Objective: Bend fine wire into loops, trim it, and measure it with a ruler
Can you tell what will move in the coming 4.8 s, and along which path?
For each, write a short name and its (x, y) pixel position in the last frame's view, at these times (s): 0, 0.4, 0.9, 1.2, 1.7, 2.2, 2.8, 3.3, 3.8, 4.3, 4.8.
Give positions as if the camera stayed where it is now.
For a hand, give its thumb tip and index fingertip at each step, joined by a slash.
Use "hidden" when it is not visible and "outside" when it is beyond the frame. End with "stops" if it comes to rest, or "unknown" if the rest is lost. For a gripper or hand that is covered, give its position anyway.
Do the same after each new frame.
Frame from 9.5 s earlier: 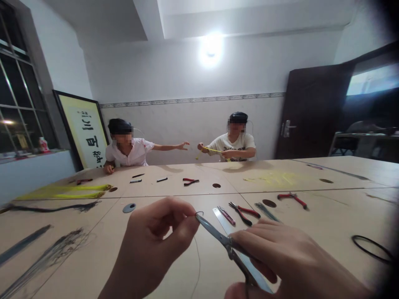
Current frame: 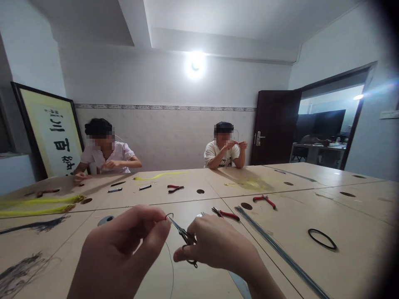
fine wire with looped end: (169, 248) (168, 248) (168, 250) (168, 249) (167, 248) (168, 252) (169, 251) (167, 251) (162, 250) (162, 264) (163, 277)
metal scissors: (186, 237) (186, 238) (184, 223) (206, 185) (187, 231) (208, 246) (208, 244) (205, 244) (212, 239) (170, 144) (142, 28)
left hand: (161, 220)/(164, 231) (161, 220)/(165, 232) (161, 221)/(166, 229) (161, 219)/(167, 231) (161, 220)/(167, 230) (164, 220)/(170, 227) (164, 224)/(172, 229) (163, 220)/(171, 226) (160, 218)/(166, 224) (164, 226)/(168, 237) (166, 236)/(167, 250)
right hand: (177, 261)/(205, 256) (175, 262)/(205, 255) (168, 238)/(196, 248) (203, 186)/(197, 206) (170, 250)/(181, 244) (197, 276)/(209, 267) (201, 269)/(224, 273) (194, 270)/(219, 274) (198, 267)/(212, 263) (151, 154)/(165, 162) (118, 37)/(153, 74)

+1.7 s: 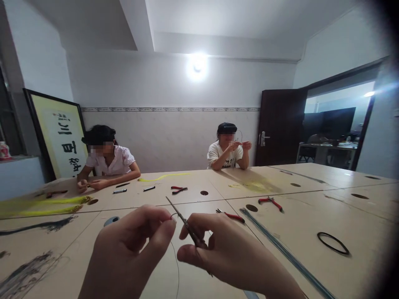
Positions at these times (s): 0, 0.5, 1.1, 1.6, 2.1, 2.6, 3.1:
fine wire with looped end: (173, 248) (174, 252) (174, 250) (173, 251) (168, 249) (168, 264) (170, 276)
metal scissors: (192, 232) (213, 247) (213, 245) (210, 245) (217, 240) (174, 146) (148, 36)
left hand: (167, 220)/(173, 230) (169, 220)/(176, 227) (169, 224)/(177, 229) (168, 220)/(176, 226) (165, 219)/(171, 224) (170, 226)/(173, 237) (171, 236)/(173, 250)
right hand: (175, 250)/(186, 245) (203, 276)/(214, 268) (207, 270)/(229, 274) (200, 270)/(224, 275) (203, 268)/(217, 263) (156, 155)/(170, 164) (125, 46)/(158, 79)

